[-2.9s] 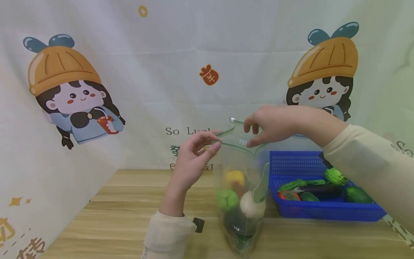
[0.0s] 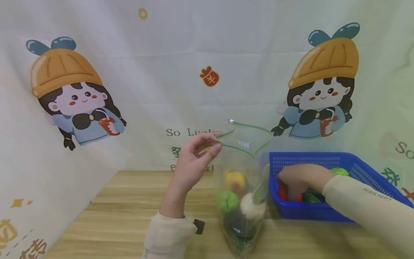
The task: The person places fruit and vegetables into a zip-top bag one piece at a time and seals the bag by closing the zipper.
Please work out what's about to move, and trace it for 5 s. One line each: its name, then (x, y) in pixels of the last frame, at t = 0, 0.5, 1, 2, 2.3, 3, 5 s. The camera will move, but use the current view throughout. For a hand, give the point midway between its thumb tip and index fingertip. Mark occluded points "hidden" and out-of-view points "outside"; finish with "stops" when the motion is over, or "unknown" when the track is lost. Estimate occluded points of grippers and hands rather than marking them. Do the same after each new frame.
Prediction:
red tomato: (289, 192) (277, 121) (246, 127) (251, 189) stops
bumpy light green vegetable: (340, 173) (340, 173) (340, 173) (340, 173) (340, 173) (340, 173) (341, 185)
right hand: (280, 188) (264, 125) (237, 129) (242, 146) (237, 144) (250, 117) (325, 178)

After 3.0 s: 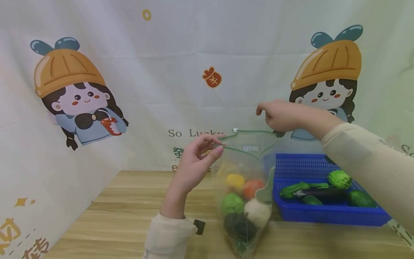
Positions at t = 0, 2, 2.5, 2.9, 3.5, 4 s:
bumpy light green vegetable: (340, 180) (344, 188) (331, 173) (318, 157) (298, 134) (272, 132)
right hand: (252, 118) (327, 180) unknown

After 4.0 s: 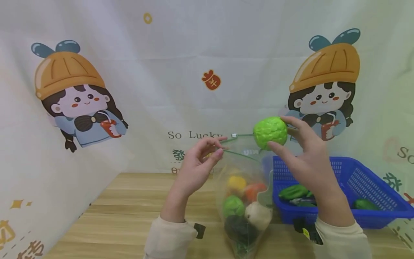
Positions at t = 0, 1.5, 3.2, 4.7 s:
bumpy light green vegetable: (270, 134) (227, 205) stops
small dark green avocado: hidden hidden (297, 181) (241, 190)
right hand: (266, 132) (253, 141) (283, 183) (247, 137)

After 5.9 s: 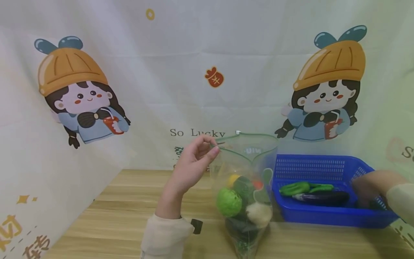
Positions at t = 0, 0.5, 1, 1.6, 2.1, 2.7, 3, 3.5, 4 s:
large green avocado: (366, 204) hidden hidden (259, 119) (235, 150) (237, 183) (237, 183) (247, 179) (262, 180)

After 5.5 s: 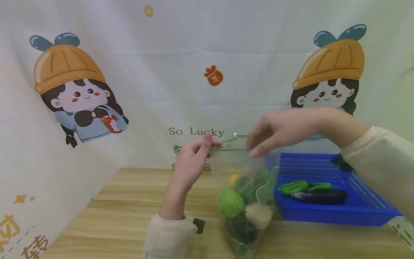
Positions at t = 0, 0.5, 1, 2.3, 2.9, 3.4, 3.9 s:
dark purple eggplant: (322, 196) (322, 196) (319, 197) (318, 173) (255, 119) (225, 171) (225, 179)
right hand: (244, 153) (269, 142) (293, 189) (295, 156) (252, 104) (218, 155) (227, 162)

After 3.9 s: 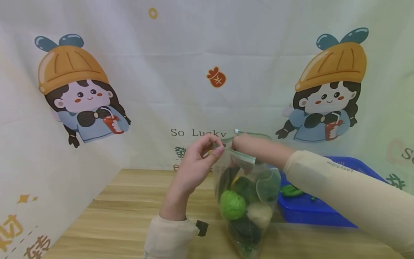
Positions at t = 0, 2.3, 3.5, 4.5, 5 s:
dark purple eggplant: (227, 180) (235, 182) (235, 182) (235, 182) hidden
slim green chili pepper: hidden (319, 193) (313, 152) (260, 157) (257, 160)
left hand: (217, 147) (219, 150) (219, 152) (218, 148) (240, 166)
right hand: (229, 163) (312, 186) (306, 148) (252, 155) (249, 158)

